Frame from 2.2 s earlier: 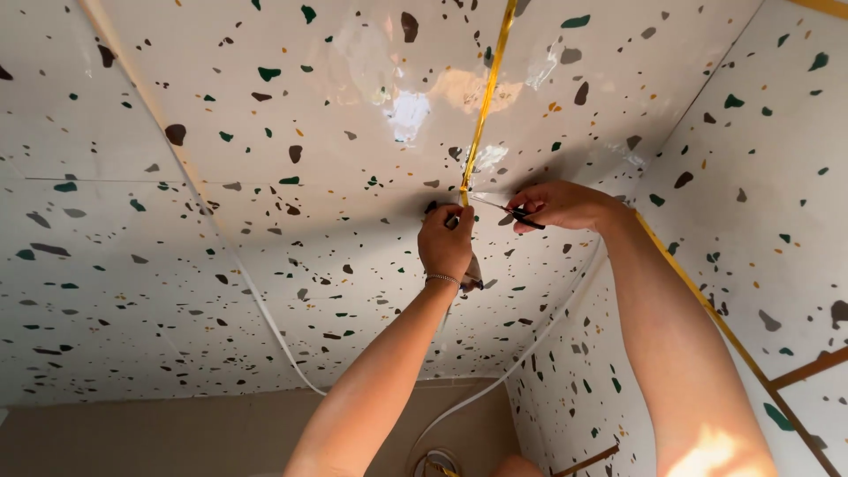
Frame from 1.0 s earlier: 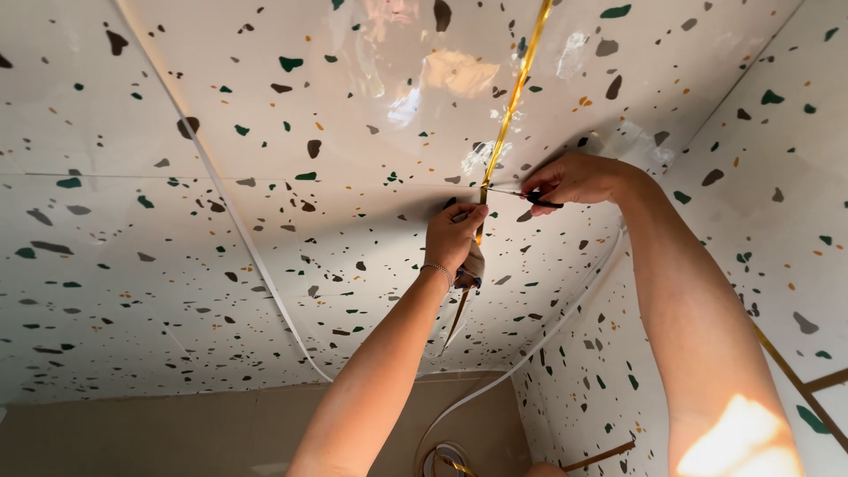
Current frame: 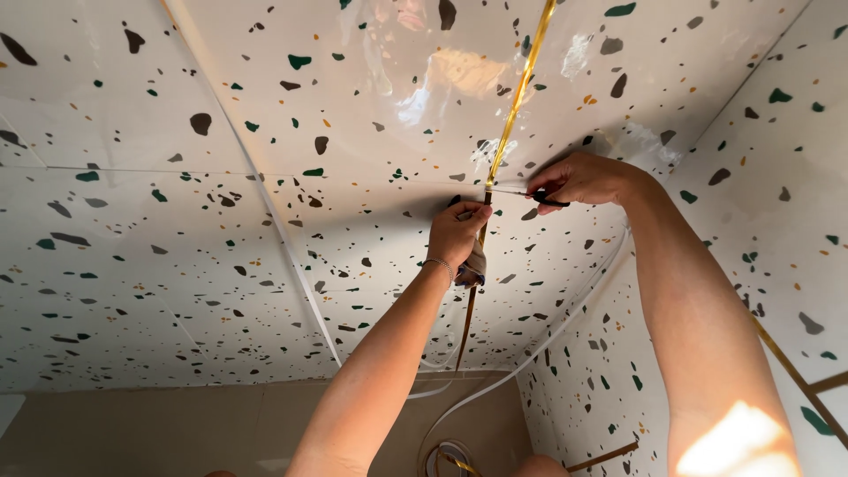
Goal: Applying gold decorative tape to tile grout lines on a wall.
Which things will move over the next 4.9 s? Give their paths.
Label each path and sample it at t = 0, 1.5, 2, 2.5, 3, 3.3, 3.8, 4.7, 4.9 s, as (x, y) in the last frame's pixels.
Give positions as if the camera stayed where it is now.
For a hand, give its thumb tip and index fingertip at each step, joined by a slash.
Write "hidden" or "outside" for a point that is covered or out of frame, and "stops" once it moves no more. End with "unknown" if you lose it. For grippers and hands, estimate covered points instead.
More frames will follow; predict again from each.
small black-handled scissors: (537, 196) (469, 212) (468, 216) (468, 223) (464, 230) (461, 232) (463, 255) (474, 299) (454, 303)
grey cloth with blue-patterned edge: (472, 266) (536, 125) (553, 114) (539, 144) outside (553, 66) (503, 219) (495, 314) (493, 331)
gold tape length with white backing: (469, 311) (469, 270) (460, 272) (464, 278) (461, 269) (459, 279) (451, 302) (468, 355) (470, 365)
left hand: (491, 208)/(490, 214) (471, 198)/(466, 208) (472, 205)/(468, 214) (469, 211)/(467, 221) (461, 216)/(459, 227) (462, 217)/(459, 227) (475, 238)/(468, 242) (485, 288)/(483, 285) (457, 284)/(463, 281)
right hand: (540, 214)/(530, 200) (543, 133)/(549, 126) (561, 137)/(559, 132) (541, 161)/(540, 160) outside (570, 68)/(572, 57) (515, 217)/(514, 213) (502, 279)/(492, 278) (509, 299)/(498, 300)

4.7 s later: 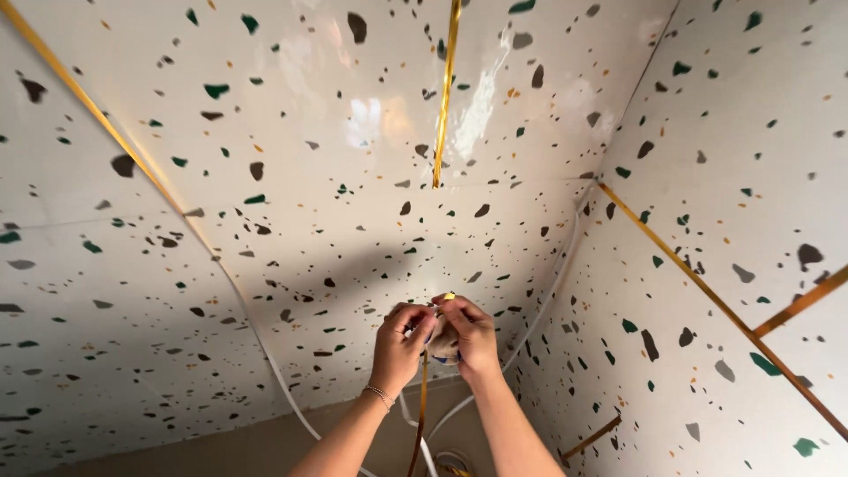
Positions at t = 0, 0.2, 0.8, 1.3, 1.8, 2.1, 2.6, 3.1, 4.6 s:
small black-handled scissors: (421, 331) (403, 338) (373, 357) (225, 362) (179, 377) hidden hidden hidden hidden
grey cloth with blue-patterned edge: (445, 342) (447, 359) (406, 351) (276, 371) (261, 398) (281, 399) (276, 383) (269, 394) (195, 434)
gold tape length with white backing: (424, 391) (430, 400) (408, 376) (294, 389) (232, 429) (242, 435) (238, 422) (243, 441) (167, 437)
left hand: (430, 318)/(428, 315) (403, 318)/(409, 315) (383, 332)/(383, 330) (244, 341)/(241, 342) (190, 353)/(192, 355) (215, 360)/(217, 360) (250, 341)/(252, 338) (183, 367)/(181, 353) (166, 445)/(170, 441)
right hand: (446, 306)/(437, 305) (458, 323)/(448, 326) (387, 334)/(389, 332) (262, 343)/(262, 348) (241, 380)/(243, 379) (269, 365)/(275, 359) (252, 361)/(263, 347) (242, 379)/(246, 371) (172, 415)/(177, 413)

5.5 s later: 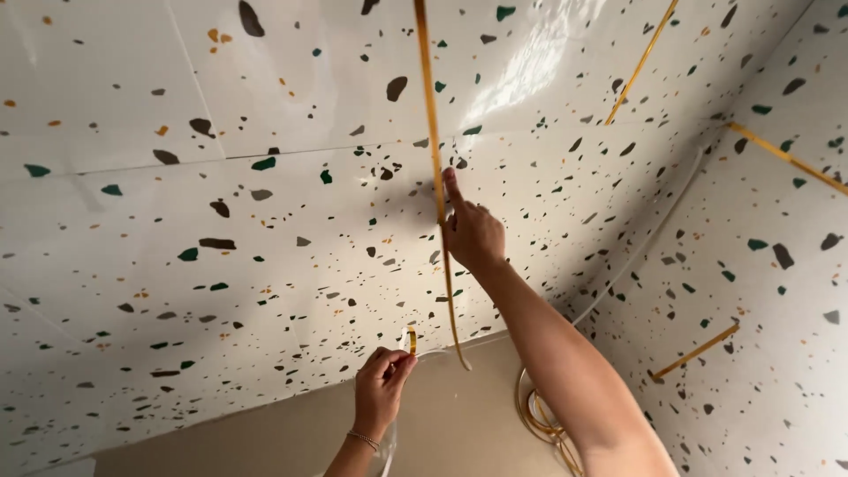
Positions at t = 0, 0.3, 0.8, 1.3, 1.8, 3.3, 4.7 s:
grey cloth with blue-patterned edge: (453, 233) hidden hidden hidden hidden (426, 311) (413, 329)
gold tape length with white backing: (411, 344) (424, 344) (426, 347) (432, 356) (421, 361) (426, 367) (435, 442)
left hand: (413, 360)/(412, 362) (423, 363)/(422, 363) (428, 366)/(425, 366) (435, 375)/(433, 375) (425, 376)/(423, 376) (434, 383)/(429, 381) (418, 270)/(422, 245)
right hand: (453, 218)/(453, 168) (452, 218)/(451, 161) (456, 225)/(454, 187) (425, 246)/(436, 194) (422, 279)/(431, 229) (431, 289)/(431, 270) (412, 293)/(424, 268)

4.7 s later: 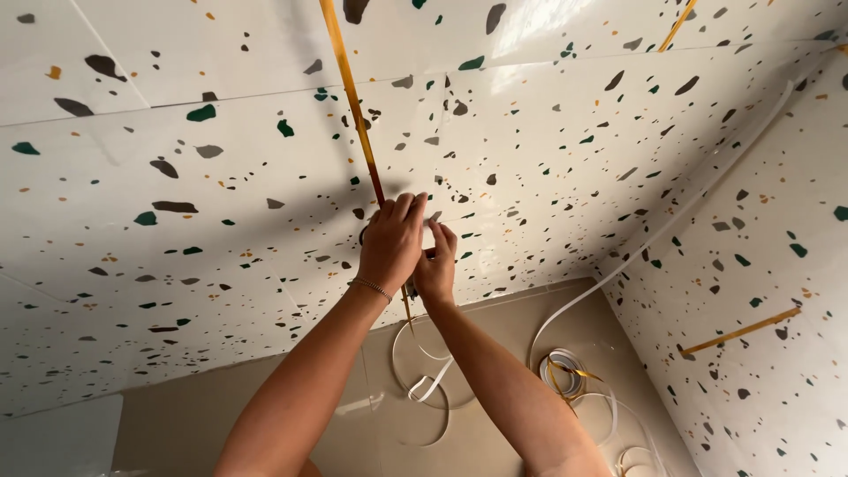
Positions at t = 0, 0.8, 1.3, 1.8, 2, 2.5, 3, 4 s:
small black-handled scissors: (367, 236) (352, 226) stops
left hand: (417, 222)/(422, 195) (411, 213)/(401, 205) stops
right hand: (415, 245)/(430, 219) (419, 241)/(432, 221) (416, 233)/(423, 222) (423, 227)/(423, 229) (421, 230)/(423, 232) (415, 229)/(416, 235) (408, 238)/(428, 222) (416, 233)/(421, 239)

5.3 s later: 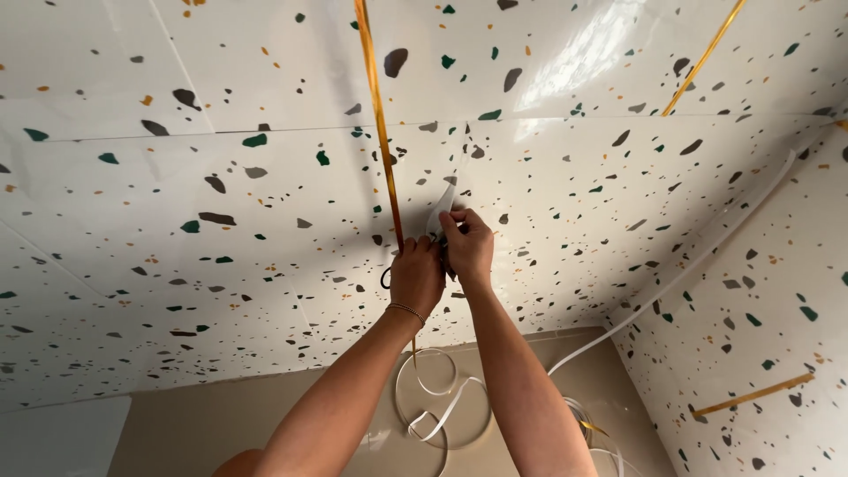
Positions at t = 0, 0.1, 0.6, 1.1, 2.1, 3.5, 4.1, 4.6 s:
small black-handled scissors: (388, 277) (388, 276) (390, 279) (389, 281) hidden (532, 356) (501, 426) (501, 426)
grey cloth with blue-patterned edge: (449, 260) (448, 260) (445, 265) (441, 223) (484, 273) (493, 455) stops
piece of clear protective film: (441, 209) (439, 208) (440, 206) (431, 209) (473, 228) (517, 321) hidden hidden
left hand: (436, 262)/(436, 258) (436, 261)/(436, 257) (436, 260)/(436, 255) (441, 263)/(435, 254) (460, 254)/(466, 248) (517, 319)/(533, 319) (497, 250)/(505, 238) (454, 170)/(450, 114)
right hand: (443, 213)/(445, 219) (442, 216)/(445, 220) (450, 210)/(455, 208) (449, 162)/(454, 165) (483, 224)/(479, 220) (521, 339)/(519, 328) (526, 314)/(527, 304) (449, 244)/(456, 207)

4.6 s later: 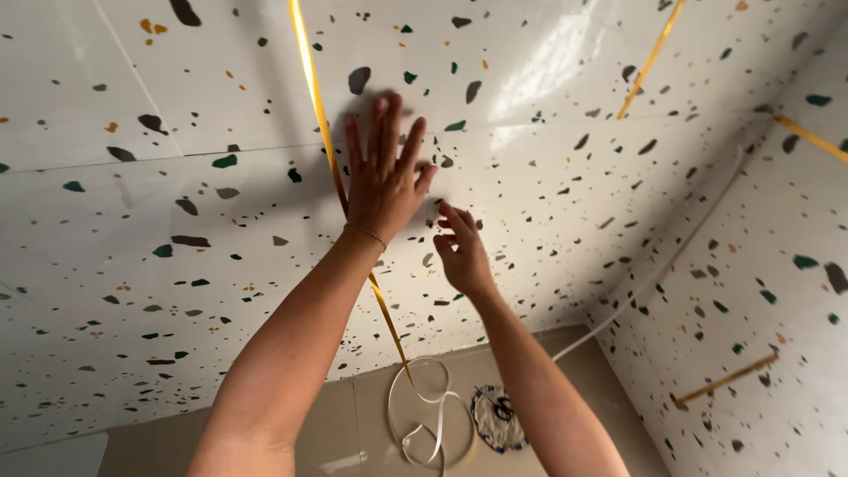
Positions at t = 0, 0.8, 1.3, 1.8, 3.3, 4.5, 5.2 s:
piece of clear protective film: hidden (428, 198) (436, 186) (440, 193) (426, 216) stops
left hand: (435, 167)/(421, 115) (417, 166)/(415, 126) (434, 156)/(419, 153) (435, 163)/(428, 155) (435, 198)/(430, 196) stops
right hand: (439, 236)/(442, 201) (421, 231)/(427, 222) (438, 219)/(435, 219) (441, 228)/(438, 227) (466, 180)/(442, 159) (464, 178)/(457, 171) (478, 193)/(474, 184)

